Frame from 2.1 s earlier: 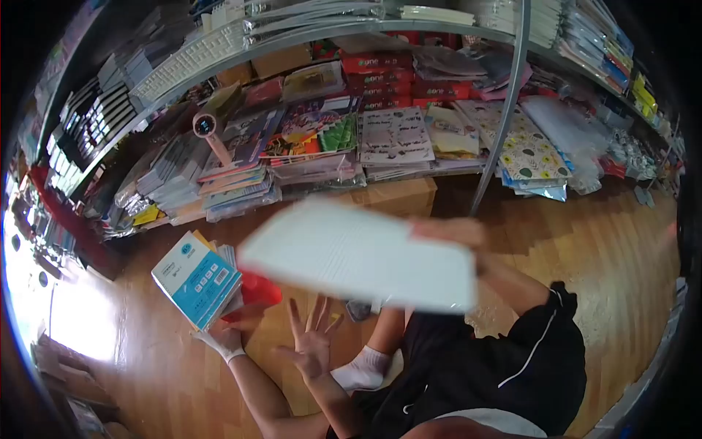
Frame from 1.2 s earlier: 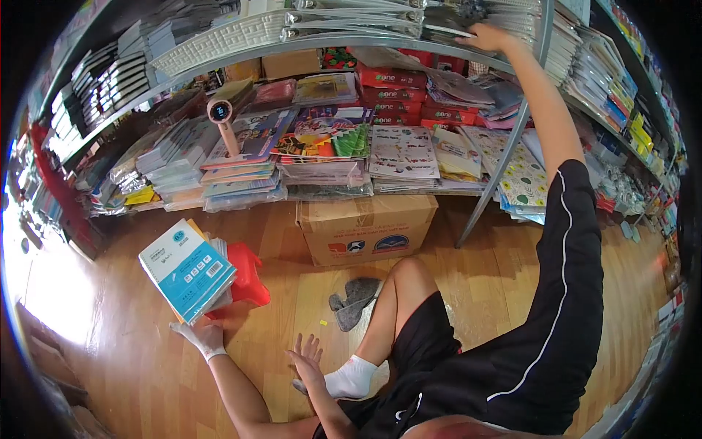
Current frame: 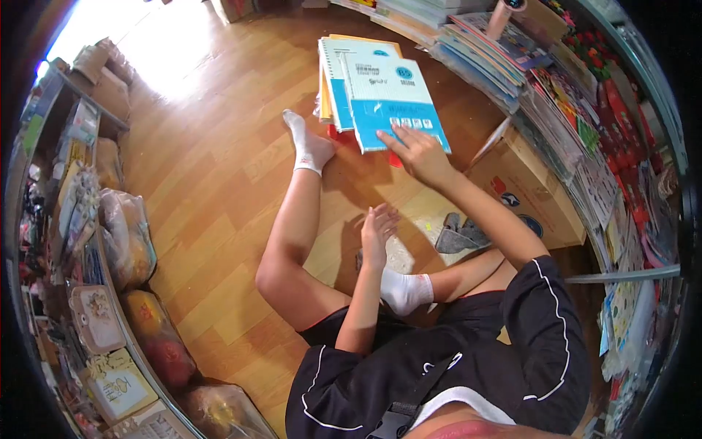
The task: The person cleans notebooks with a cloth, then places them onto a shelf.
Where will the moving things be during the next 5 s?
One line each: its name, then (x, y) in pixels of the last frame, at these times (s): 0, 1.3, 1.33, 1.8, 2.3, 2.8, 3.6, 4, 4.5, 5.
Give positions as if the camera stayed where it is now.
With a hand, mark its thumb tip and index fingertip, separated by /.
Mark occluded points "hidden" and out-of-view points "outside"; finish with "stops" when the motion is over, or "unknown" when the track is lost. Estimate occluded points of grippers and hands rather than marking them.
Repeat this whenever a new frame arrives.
blue and white loose-leaf notebook: (393, 102) (447, 253) (448, 255) (441, 262) (435, 254) (420, 232) (426, 236) (419, 232) (415, 239) (424, 253)
gray cloth: (460, 235) (471, 225) (477, 218) (466, 210) (487, 216) (459, 241) (490, 242) (464, 280) (469, 228) (481, 228)
left hand: (372, 209)/(387, 207) (430, 261)/(435, 256) (431, 262)/(436, 256) (437, 290)/(434, 266) (425, 285)/(423, 267) (423, 265)/(422, 251) (406, 259)/(407, 246) (428, 239)/(433, 226) (412, 254)/(438, 238) (350, 111)/(365, 98)
right hand: (402, 150)/(381, 133) (459, 236)/(470, 207) (461, 231)/(473, 203) (456, 218)/(466, 197) (488, 210)/(485, 206) (444, 250)/(454, 224) (478, 244)/(474, 239) (461, 293)/(456, 273) (457, 240)/(468, 208) (449, 254)/(469, 215)

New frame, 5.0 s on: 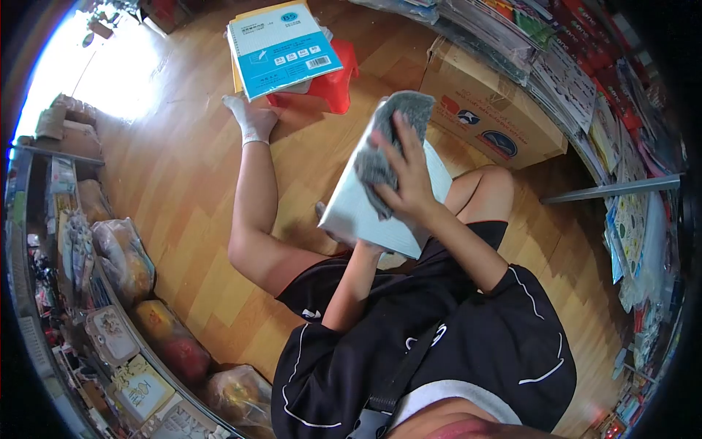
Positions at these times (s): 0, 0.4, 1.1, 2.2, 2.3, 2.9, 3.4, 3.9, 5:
blue and white loose-leaf notebook: (378, 192) (371, 170) (537, 81) hidden hidden hidden hidden hidden hidden
blue and white loose-leaf notebook: (283, 48) (283, 48) (283, 48) (283, 48) (283, 48) (283, 48) (281, 50) (286, 52) (432, 183)
gray cloth: (391, 145) (427, 171) (578, 201) hidden hidden (624, 131) (519, 147) (503, 153) (428, 123)
left hand: (247, 78)/(260, 61) (330, 179)/(355, 154) (360, 144)/(387, 104) (307, 182)/(315, 166) (304, 183)/(312, 168) (294, 164)/(290, 151) (259, 84)/(259, 100) (270, 83)/(272, 80) (415, 219)/(410, 183)
right hand: (373, 184)/(375, 136) (415, 214)/(422, 168) (576, 181)/(586, 173) unknown

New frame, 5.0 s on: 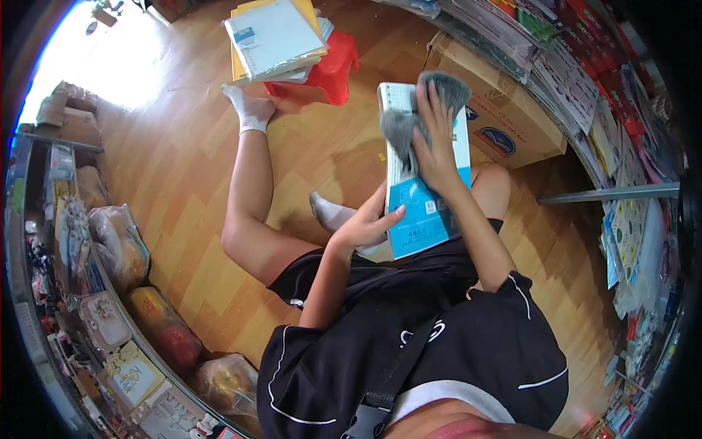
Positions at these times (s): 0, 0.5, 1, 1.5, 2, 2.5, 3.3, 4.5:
blue and white loose-leaf notebook: (426, 176) (371, 154) (359, 137) (376, 112) (375, 160) (387, 165) (412, 181) (603, 123)
gray cloth: (422, 115) (402, 118) (407, 126) (430, 164) (379, 175) (390, 176) (439, 189) (626, 202)
left hand: (406, 211)/(403, 175) (372, 200)/(362, 168) (358, 197)/(342, 168) (322, 164)/(324, 152) (319, 185)/(357, 154) (336, 186)/(370, 156) (348, 176)/(357, 170) (395, 142)/(411, 131)
right hand: (408, 131)/(421, 90) (403, 123)/(404, 89) (403, 143)/(403, 106) (435, 176)/(428, 131) (369, 218)/(359, 173) (378, 208)/(370, 172) (448, 199)/(443, 165) (627, 204)/(633, 194)

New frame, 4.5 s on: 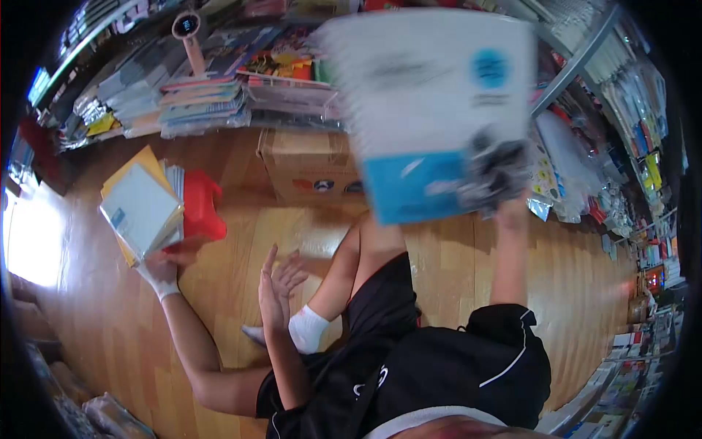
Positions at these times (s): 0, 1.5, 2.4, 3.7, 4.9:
white plastic-wrapped notebook: (140, 209) (140, 209) (140, 209) (298, 268) (284, 244)
gray cloth: (494, 170) (478, 1) (328, 211) (273, 248) (332, 262)
left hand: (262, 273)/(275, 247) (249, 298)/(253, 289) (133, 247)/(142, 265) (303, 313)/(293, 295) (269, 295)/(265, 283)
right hand: (495, 172)/(497, 157) outside (353, 207)/(352, 193) (277, 243)/(266, 201) (330, 266)/(325, 249)

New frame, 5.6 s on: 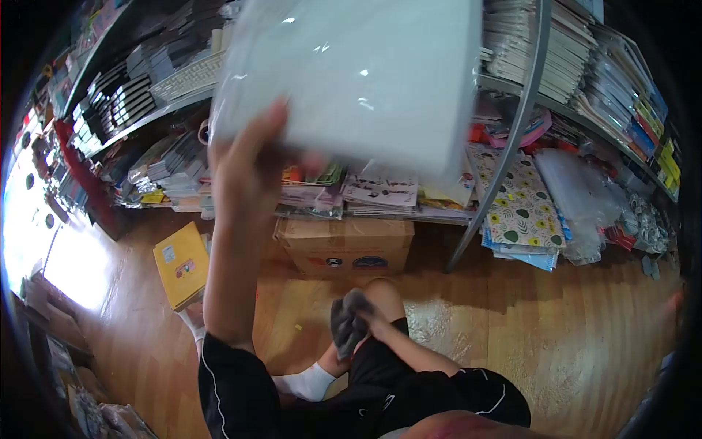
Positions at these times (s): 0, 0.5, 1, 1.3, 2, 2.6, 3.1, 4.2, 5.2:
white plastic-wrapped notebook: (351, 77) (445, 32) (436, 36) hidden hidden hidden hidden hidden hidden
yellow cartoon notebook: (182, 264) (182, 264) (182, 264) (182, 264) (181, 266) (212, 281) (277, 328) (277, 357) (295, 327)
gray cloth: (349, 322) (347, 321) (345, 318) (350, 315) (337, 309) (344, 305) (361, 288) (313, 307) (315, 300)
left hand: (273, 104)/(283, 87) (451, 17)/(445, 33) (468, 59)/(465, 34) (389, 164)/(397, 132) (207, 284)/(185, 267) (218, 314)/(205, 292) (249, 359)/(250, 344) (236, 385)/(242, 364) (261, 383)/(270, 360)
right hand: (354, 311)/(352, 302) (355, 315)/(350, 304) (352, 312)/(347, 301) (358, 313)/(356, 303) (344, 301)/(344, 294) (356, 296)/(353, 292) (378, 287)/(363, 282) (309, 312)/(305, 303) (309, 306)/(307, 295)

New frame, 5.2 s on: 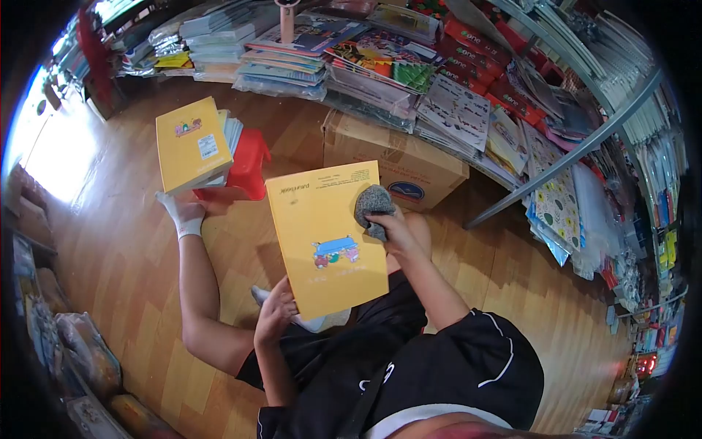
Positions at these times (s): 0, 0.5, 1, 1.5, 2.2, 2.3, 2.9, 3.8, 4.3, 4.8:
yellow cartoon notebook: (329, 238) (271, 240) (307, 248) (284, 235) (346, 153) (348, 122) (651, 97) hidden hidden hidden
gray cloth: (374, 210) (352, 258) (341, 227) (344, 265) (413, 209) (405, 211) (377, 226) (375, 225) (370, 222) (366, 220)
left hand: (276, 304)/(286, 274) (263, 268)/(263, 259) (279, 268)/(285, 258) (258, 260)/(254, 249) (315, 244)/(304, 223) (309, 228)/(299, 204) (618, 62)/(613, 68) (605, 69)/(603, 42) (576, 110)/(591, 91) (172, 179)/(152, 194)
right hand: (365, 215)/(363, 202) (351, 269)/(338, 246) (339, 235)/(321, 232) (337, 276)/(328, 249) (410, 217)/(399, 207) (404, 218)/(394, 210) (380, 225)/(374, 214) (375, 224)/(370, 215) (370, 229)/(365, 220) (375, 214)/(370, 209)

